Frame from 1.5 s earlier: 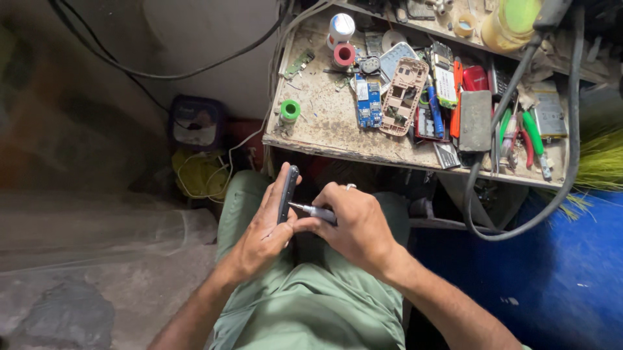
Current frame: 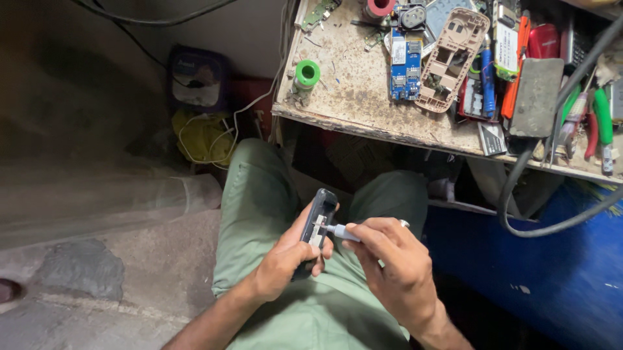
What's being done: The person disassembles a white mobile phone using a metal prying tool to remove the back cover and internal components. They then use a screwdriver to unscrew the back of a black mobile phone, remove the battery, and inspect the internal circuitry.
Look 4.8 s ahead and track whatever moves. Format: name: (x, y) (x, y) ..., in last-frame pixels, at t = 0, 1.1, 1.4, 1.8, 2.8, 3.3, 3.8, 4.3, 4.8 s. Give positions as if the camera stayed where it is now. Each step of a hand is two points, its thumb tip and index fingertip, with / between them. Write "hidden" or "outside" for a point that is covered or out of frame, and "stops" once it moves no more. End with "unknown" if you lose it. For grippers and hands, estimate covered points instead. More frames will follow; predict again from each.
black keypad mobile phone: (316, 227) (313, 285) (314, 286) (313, 286) (311, 240) (299, 243) (226, 198) (265, 198) (330, 160)
silver precision screwdriver: (349, 233) (358, 251) (358, 255) (358, 257) (368, 229) (356, 251) (351, 236) (344, 222) (369, 165)
left hand: (312, 250)/(327, 202) (319, 277)/(320, 283) (319, 278)/(325, 284) (319, 278)/(327, 285) (304, 235)/(324, 209) (294, 240)/(297, 210) (225, 206)/(208, 164) (266, 208)/(253, 170) (335, 174)/(329, 127)
right hand: (347, 242)/(351, 228) (354, 263)/(345, 260) (355, 268)/(345, 265) (353, 270)/(342, 266) (375, 233)/(359, 233) (351, 254)/(351, 249) (349, 241)/(348, 237) (343, 233)/(344, 218) (370, 178)/(379, 159)

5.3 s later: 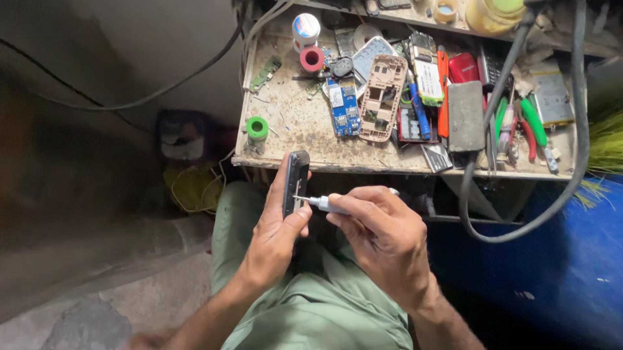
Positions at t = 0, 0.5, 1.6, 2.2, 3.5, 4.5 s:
black keypad mobile phone: (296, 190) (293, 197) (275, 198) (274, 239) (266, 157) (274, 117)
silver precision screwdriver: (329, 204) (322, 214) (313, 222) (314, 220) (323, 147) (341, 109)
left hand: (305, 212)/(287, 155) (296, 219)/(295, 163) (281, 228)/(268, 159) (264, 236)/(272, 183) (281, 173)/(272, 111) (286, 135)/(283, 76)
right hand: (331, 219)/(334, 197) (314, 218)/(322, 205) (294, 234)/(306, 207) (305, 232)/(307, 203) (309, 155)/(312, 118) (321, 117)/(323, 99)

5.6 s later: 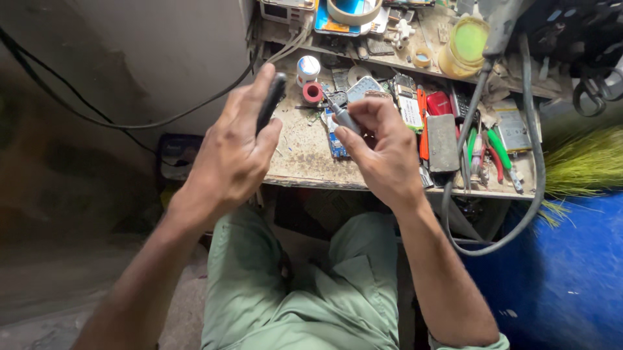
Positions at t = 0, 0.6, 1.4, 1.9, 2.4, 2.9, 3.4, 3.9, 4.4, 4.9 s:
black keypad mobile phone: (270, 105) (275, 204) (277, 204) (274, 199) (273, 200) (261, 211) (264, 211) (268, 195) (275, 181) (272, 168)
silver precision screwdriver: (344, 118) (318, 181) (318, 186) (311, 189) (318, 182) (326, 189) (322, 188) (315, 179) (325, 161) (319, 150)
left hand: (277, 125)/(264, 63) (275, 201)/(274, 151) (283, 207)/(276, 156) (280, 206)/(272, 153) (276, 203)/(269, 152) (252, 211)/(287, 185) (260, 216)/(290, 185) (273, 211)/(281, 163) (279, 189)/(291, 163) (277, 178)/(288, 152)
right hand: (340, 131)/(349, 109) (309, 188)/(314, 167) (311, 194)/(315, 173) (308, 197)/(306, 177) (310, 191)/(313, 171) (317, 192)/(323, 174) (312, 191)/(319, 174) (309, 185)/(318, 176) (320, 164)/(318, 143) (313, 154)/(312, 126)

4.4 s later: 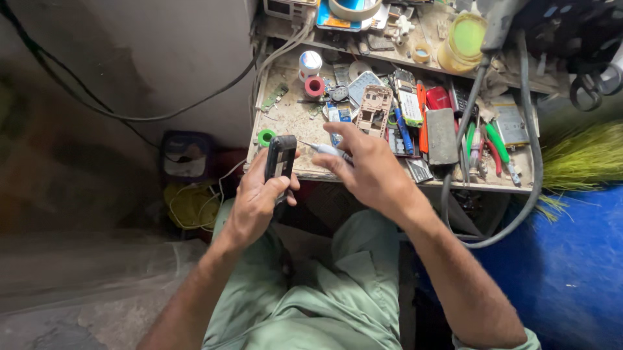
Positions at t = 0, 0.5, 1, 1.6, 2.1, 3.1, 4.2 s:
black keypad mobile phone: (279, 169) (277, 157) (281, 156) (279, 164) (249, 164) (247, 187) (247, 186)
silver precision screwdriver: (329, 150) (323, 138) (327, 135) (322, 123) (328, 145) (323, 172) (304, 192)
left hand: (283, 178)/(295, 152) (282, 166)/(292, 141) (285, 160)/(297, 137) (278, 162)/(296, 137) (250, 163)/(267, 135) (217, 167)/(269, 171) (219, 166)/(269, 172)
right hand: (324, 152)/(323, 132) (317, 142)/(316, 115) (318, 133)/(317, 122) (302, 127)/(301, 122) (317, 148)/(327, 145) (317, 179)/(317, 159) (298, 201)/(296, 182)

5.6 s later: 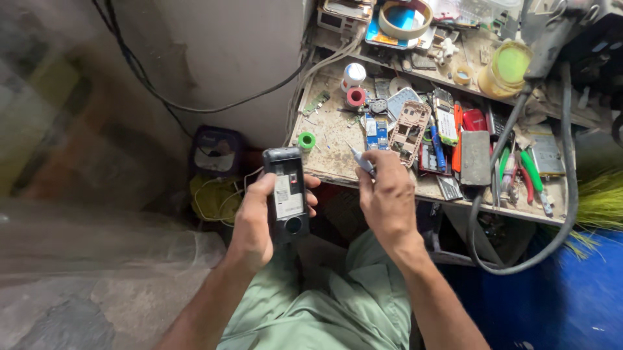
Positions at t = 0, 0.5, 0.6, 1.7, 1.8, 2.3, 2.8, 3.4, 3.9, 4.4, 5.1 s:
black keypad mobile phone: (287, 192) (309, 216) (316, 223) (341, 332) (340, 331) (331, 315) (336, 318) (343, 328) (344, 339) (341, 343) (335, 324)
left hand: (272, 177)/(300, 170) (310, 208)/(303, 161) (318, 218)/(311, 169) (352, 341)/(351, 294) (349, 334)/(350, 293) (345, 309)/(337, 285) (351, 323)/(335, 274) outside/(349, 290) outside/(353, 299) outside/(347, 326) (325, 300)/(316, 282)
right hand: (362, 169)/(367, 155) (327, 198)/(320, 177) (328, 204)/(318, 182) (357, 312)/(354, 303) (353, 310)/(352, 303) (337, 338)/(341, 321) (349, 341)/(345, 315) (360, 339)/(349, 315) (358, 345)/(350, 329) (358, 336)/(347, 332) (367, 345)/(364, 332)

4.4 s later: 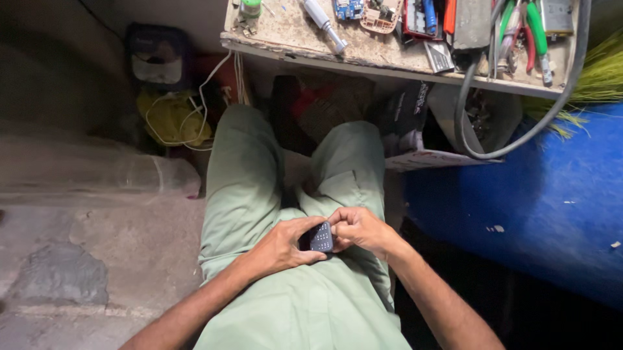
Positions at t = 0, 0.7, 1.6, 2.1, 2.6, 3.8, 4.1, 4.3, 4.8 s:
black keypad mobile phone: (319, 238) (312, 222) (311, 241) (307, 230) (307, 239) (317, 228) (315, 226) (308, 213) (321, 163)
left hand: (323, 260)/(325, 222) (300, 200)/(290, 185) (311, 193)/(322, 206) (307, 180)/(309, 201) (312, 191)/(303, 208) (325, 254)/(310, 186) (323, 253)/(311, 185) (322, 230)/(299, 163) (332, 186)/(309, 104)
right hand: (336, 231)/(326, 229) (345, 237)/(342, 227) (327, 240)/(320, 230) (324, 252)/(314, 231) (323, 246)/(319, 242) (331, 216)/(320, 199) (332, 207)/(321, 198) (326, 215)/(320, 201) (331, 213)/(324, 172)

